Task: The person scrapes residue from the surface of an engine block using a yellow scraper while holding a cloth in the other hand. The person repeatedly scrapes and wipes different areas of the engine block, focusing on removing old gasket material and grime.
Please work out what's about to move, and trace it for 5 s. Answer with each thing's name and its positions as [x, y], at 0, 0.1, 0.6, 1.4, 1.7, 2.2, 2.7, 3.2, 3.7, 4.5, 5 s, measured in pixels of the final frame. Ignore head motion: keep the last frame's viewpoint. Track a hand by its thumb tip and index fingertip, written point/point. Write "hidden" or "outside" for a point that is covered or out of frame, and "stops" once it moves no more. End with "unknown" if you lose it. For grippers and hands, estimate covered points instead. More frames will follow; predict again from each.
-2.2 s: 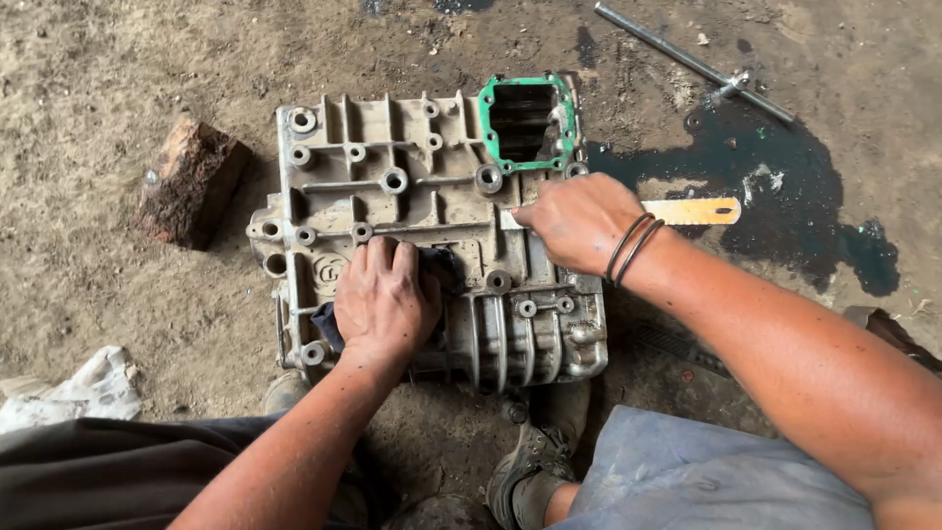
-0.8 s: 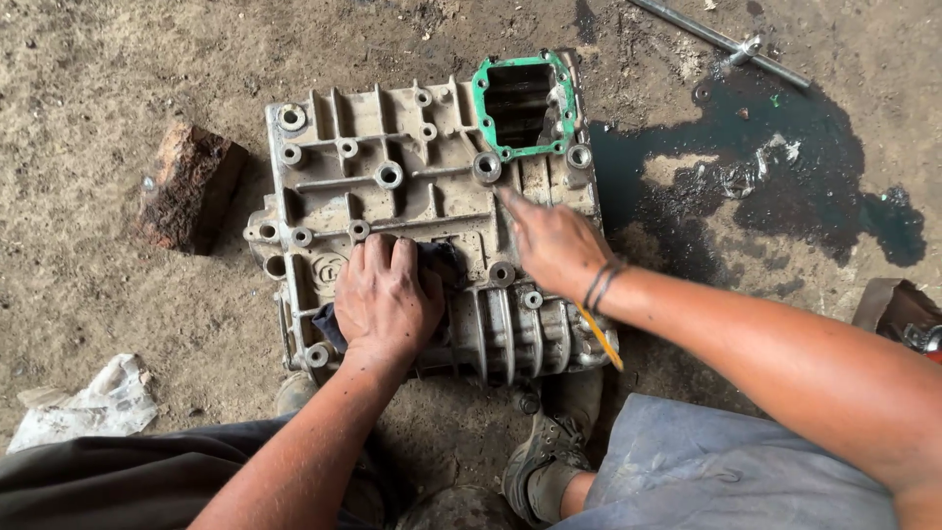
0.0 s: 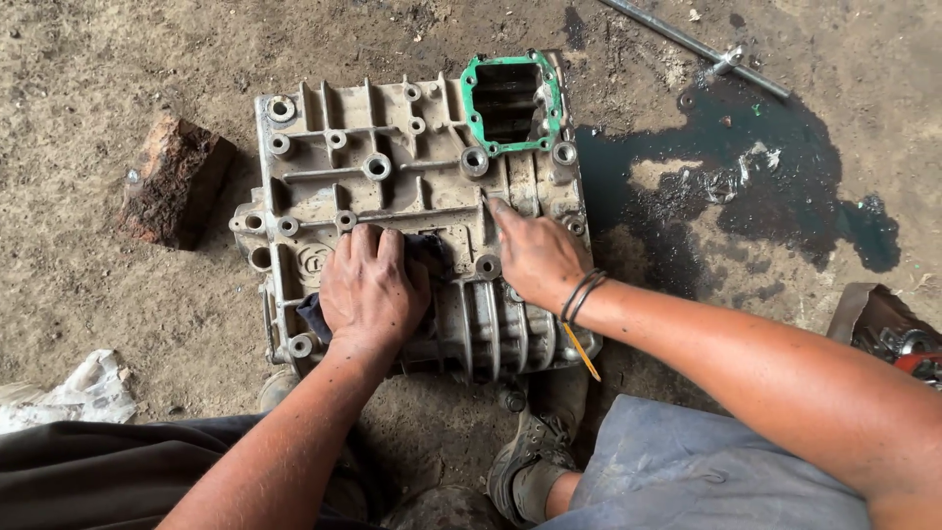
yellow hacksaw blade scraper: [577, 347] [582, 328] [621, 278] [691, 190] [701, 179] [707, 178] [693, 156] [688, 134] [664, 150] [681, 158] [695, 159]
right hand: [508, 230]/[499, 199] [502, 214]/[488, 179] [559, 230]/[544, 198] [563, 196]/[534, 193] [560, 205]/[548, 200] [559, 198]/[544, 198] [549, 189]/[576, 182] [545, 186]/[594, 185] [527, 190]/[572, 196] [530, 189]/[581, 193] [545, 181]/[603, 192]

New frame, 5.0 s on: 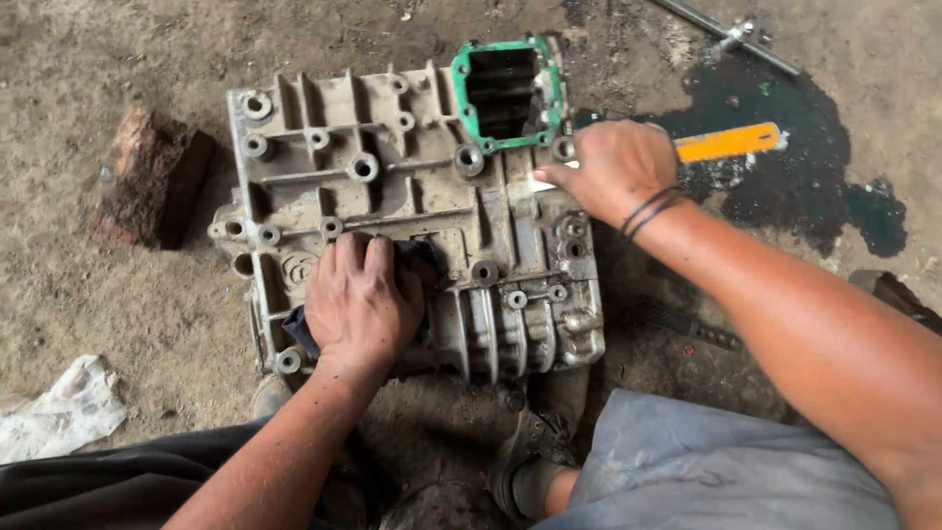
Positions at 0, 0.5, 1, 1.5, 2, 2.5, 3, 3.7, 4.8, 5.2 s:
yellow hacksaw blade scraper: [699, 147] [677, 152] [685, 161] [706, 146] [674, 158] [685, 153] [688, 153] [695, 167] [692, 183] [684, 180]
right hand: [538, 172]/[600, 184] [516, 176]/[573, 186] [525, 175]/[583, 190] [539, 165]/[601, 180] [513, 175]/[569, 186] [521, 173]/[579, 185] [525, 178]/[584, 185] [531, 181]/[583, 185] [523, 183]/[575, 198] [524, 184]/[576, 201]

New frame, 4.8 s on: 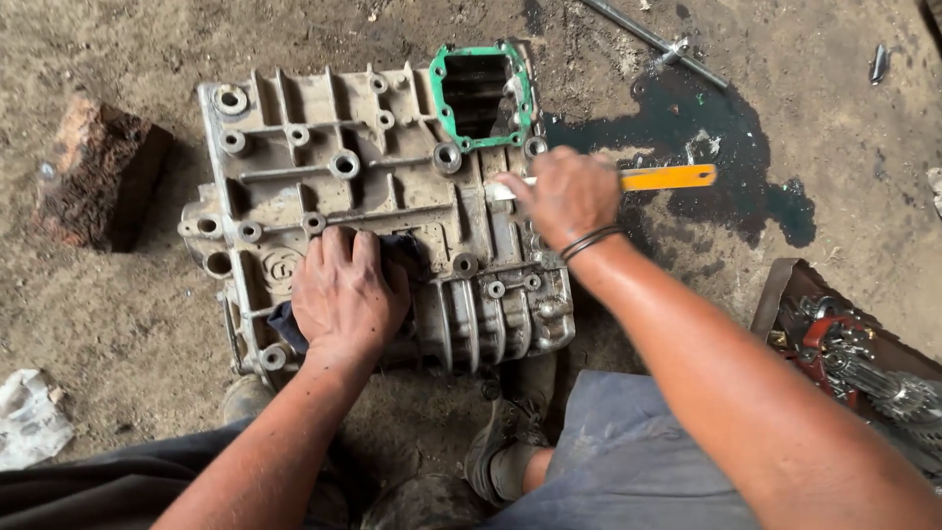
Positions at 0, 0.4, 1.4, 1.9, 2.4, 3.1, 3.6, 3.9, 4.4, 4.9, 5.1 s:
yellow hacksaw blade scraper: [646, 180] [639, 177] [657, 168] [631, 181] [673, 180] [667, 163] [652, 169] [649, 165] [671, 153] [660, 163] [650, 173]
right hand: [495, 182]/[543, 196] [495, 183]/[543, 199] [505, 174]/[553, 181] [486, 189]/[536, 196] [525, 195]/[561, 178] [515, 189]/[570, 185] [501, 188]/[550, 188] [499, 185]/[557, 187] [518, 183]/[578, 186] [507, 186]/[563, 190] [500, 176]/[556, 187]

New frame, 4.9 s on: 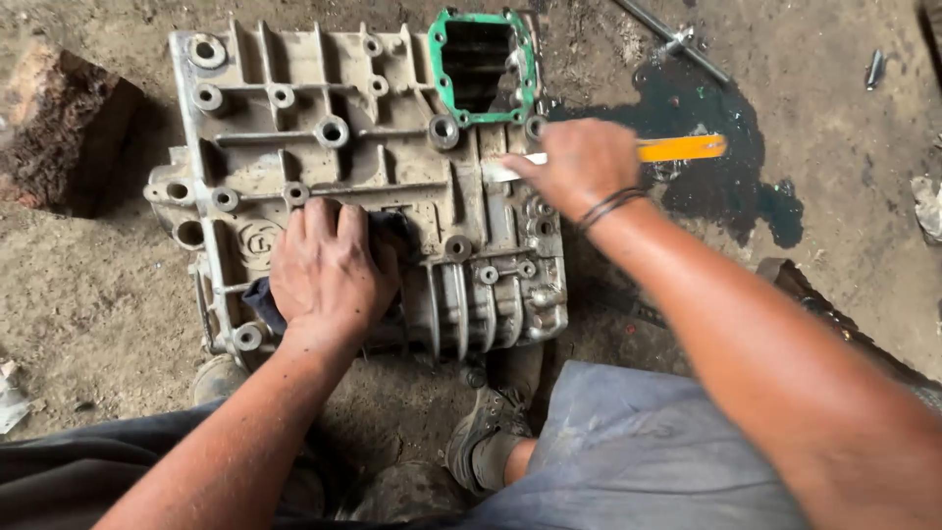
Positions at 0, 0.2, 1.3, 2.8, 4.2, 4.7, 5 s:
yellow hacksaw blade scraper: [661, 150] [650, 160] [677, 153] [675, 155] [654, 189] [658, 197] [652, 197]
left hand: [376, 238]/[352, 219] [359, 249]/[353, 223] [390, 248]/[362, 228] [373, 243]/[356, 226] [378, 247]/[350, 220] [355, 250]/[353, 222] [381, 249]/[361, 228]
right hand: [501, 165]/[559, 173] [495, 154]/[552, 170] [518, 154]/[572, 163] [517, 164]/[572, 169] [499, 180]/[544, 180] [505, 181]/[550, 196] [499, 175]/[546, 193]

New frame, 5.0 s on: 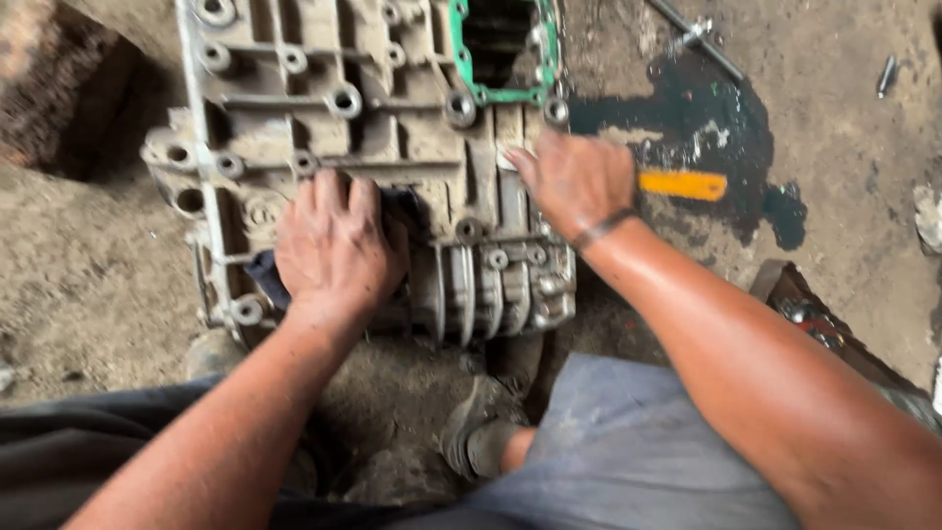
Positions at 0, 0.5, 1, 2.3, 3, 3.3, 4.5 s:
yellow hacksaw blade scraper: [662, 183] [684, 180] [676, 172] [654, 182] [669, 177] [670, 178] [686, 205]
right hand: [507, 154]/[554, 175] [526, 151]/[570, 170] [516, 152]/[564, 175] [502, 153]/[548, 186] [516, 156]/[561, 181] [516, 152]/[554, 174] [539, 176]/[558, 173]

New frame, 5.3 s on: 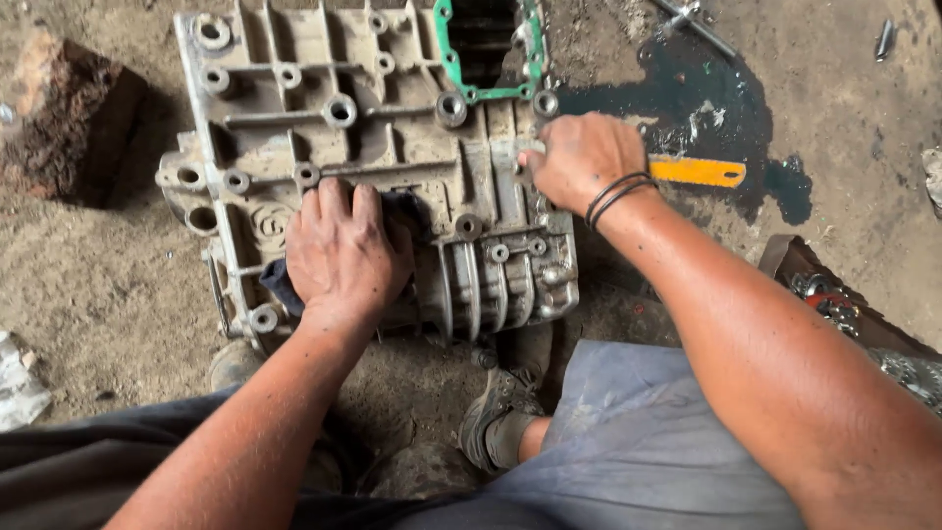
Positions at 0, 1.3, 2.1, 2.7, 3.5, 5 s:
yellow hacksaw blade scraper: [676, 171] [670, 188] [664, 180] [651, 181] [666, 167] [671, 169]
right hand: [523, 156]/[549, 159] [511, 171]/[543, 182] [509, 165]/[551, 181] [505, 170]/[539, 184] [511, 159]/[560, 175] [514, 155]/[561, 176]

